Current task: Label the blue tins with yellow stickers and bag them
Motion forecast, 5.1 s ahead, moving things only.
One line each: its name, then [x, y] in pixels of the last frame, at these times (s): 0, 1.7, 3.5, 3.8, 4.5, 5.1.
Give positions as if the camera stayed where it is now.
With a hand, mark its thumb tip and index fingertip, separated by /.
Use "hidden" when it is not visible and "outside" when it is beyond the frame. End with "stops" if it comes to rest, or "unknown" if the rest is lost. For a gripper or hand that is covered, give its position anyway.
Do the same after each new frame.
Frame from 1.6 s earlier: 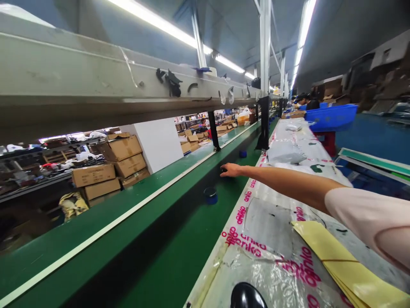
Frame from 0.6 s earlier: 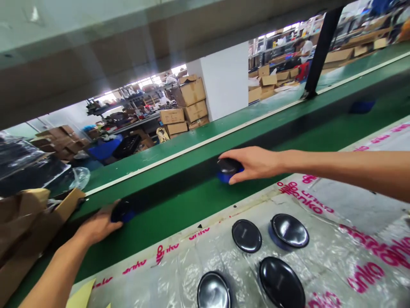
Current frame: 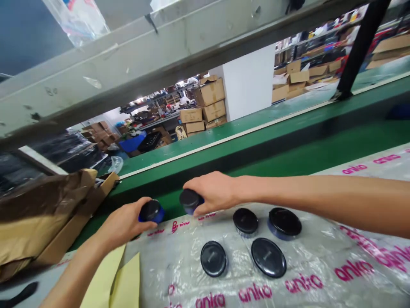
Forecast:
blue tin with black lid: [190, 201] hidden hidden hidden [199, 226] [199, 226]
blue tin with black lid: [152, 212] hidden hidden hidden hidden [179, 240]
blue tin with black lid: [400, 112] [384, 149] [388, 159] stops
right hand: [195, 218]/[186, 194] [406, 164]/[386, 129] outside outside outside outside

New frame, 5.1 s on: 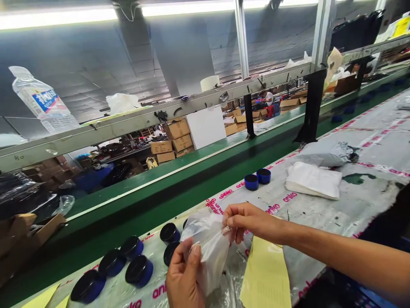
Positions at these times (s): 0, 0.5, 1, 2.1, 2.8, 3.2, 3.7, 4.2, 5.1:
blue tin with black lid: [188, 225] [188, 225] [188, 225] [188, 225] [188, 225] [188, 225] [197, 228] [200, 214] [219, 200]
small clear plastic bag: [208, 244] [215, 250] [208, 243] [199, 216] [187, 215] [194, 221] [197, 223] [199, 208] [218, 197]
left hand: [196, 245]/[188, 240] [196, 253]/[189, 246] [180, 252]/[170, 250] [184, 229]/[185, 230] [179, 232]/[182, 234] [182, 236]/[186, 241] [184, 237]/[188, 243] [188, 219]/[191, 224] [220, 200]/[216, 209]
right hand: [225, 223]/[227, 224] [213, 233]/[218, 230] [207, 232]/[212, 240] [203, 205]/[209, 207] [202, 219]/[199, 217] [207, 227]/[207, 228] [208, 228]/[210, 230] [207, 213]/[209, 218] [294, 176]/[299, 173]

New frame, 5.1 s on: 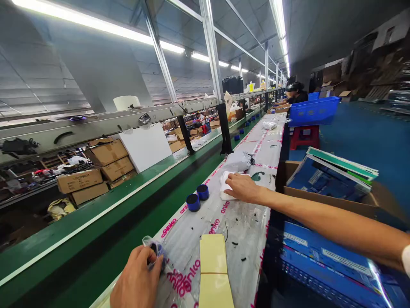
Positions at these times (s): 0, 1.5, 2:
small clear plastic bag: [229, 185] [230, 184] [139, 279]
left hand: [158, 253]/[155, 268] [170, 272]/[165, 269] [138, 284]/[146, 290]
right hand: [226, 192]/[228, 188] [224, 182]/[227, 182] [136, 301]/[148, 289]

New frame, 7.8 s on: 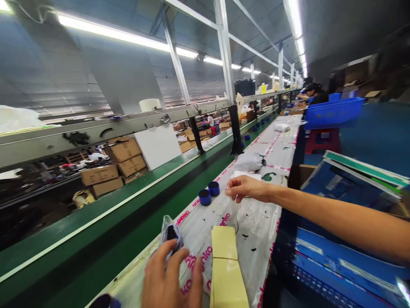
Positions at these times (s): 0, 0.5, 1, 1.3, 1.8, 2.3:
blue tin with black lid: [104, 303] [104, 303] [104, 303] [104, 303] outside outside
small clear plastic bag: [232, 208] [138, 298] [84, 307] outside outside outside
left hand: [193, 257]/[188, 251] [123, 307]/outside outside outside outside outside
right hand: [225, 195]/[230, 193] [131, 291]/[136, 285] [98, 293]/[95, 297] [108, 299]/[105, 300] outside outside

